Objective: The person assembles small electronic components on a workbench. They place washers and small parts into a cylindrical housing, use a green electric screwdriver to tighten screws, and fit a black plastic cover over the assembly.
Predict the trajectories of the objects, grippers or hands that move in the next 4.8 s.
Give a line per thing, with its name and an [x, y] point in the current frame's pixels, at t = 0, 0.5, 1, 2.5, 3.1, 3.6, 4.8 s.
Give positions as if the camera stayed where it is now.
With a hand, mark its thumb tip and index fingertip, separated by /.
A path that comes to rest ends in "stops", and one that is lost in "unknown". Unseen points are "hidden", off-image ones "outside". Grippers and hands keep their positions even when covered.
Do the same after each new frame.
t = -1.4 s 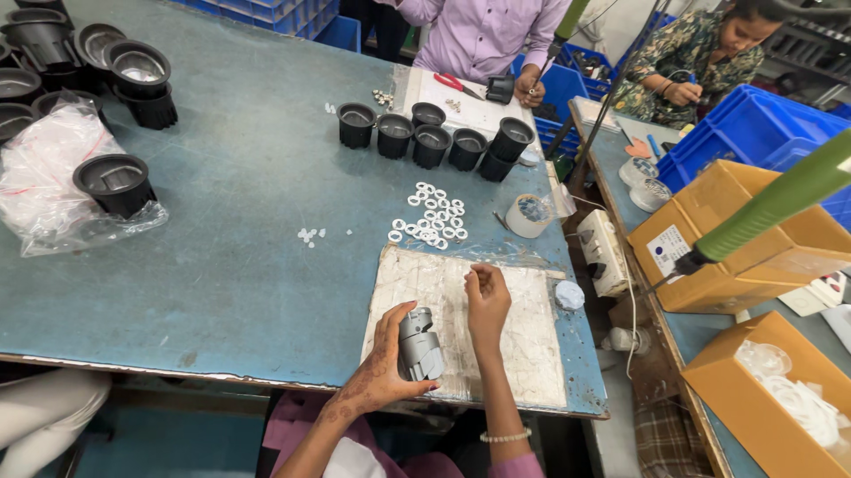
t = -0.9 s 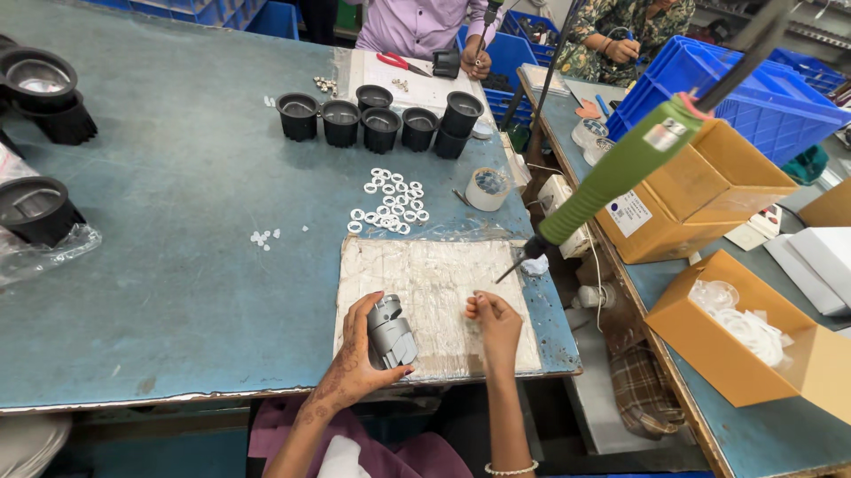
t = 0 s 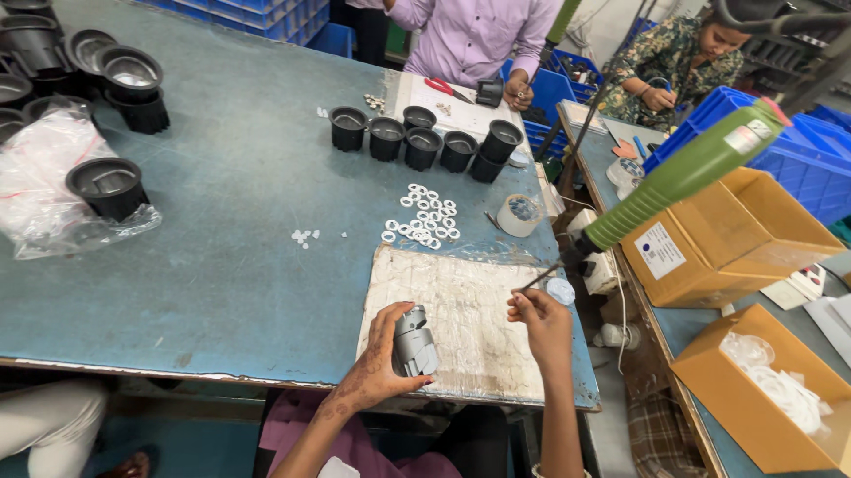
grey cylindrical housing: [415, 343] [417, 341] hidden [417, 344] [408, 344] [407, 341] [408, 326]
green electric screwdriver: [675, 182] [704, 190] [698, 192] [682, 197] [664, 207] [580, 185] [413, 154]
small screw: [515, 293] [531, 302] [528, 310] [520, 306] hidden hidden hidden
right hand: [518, 295]/[513, 292] [531, 304]/[537, 306] [527, 314]/[530, 313] [523, 310]/[527, 282] [713, 212]/[663, 200] [655, 221]/[554, 214] [493, 204]/[440, 198]

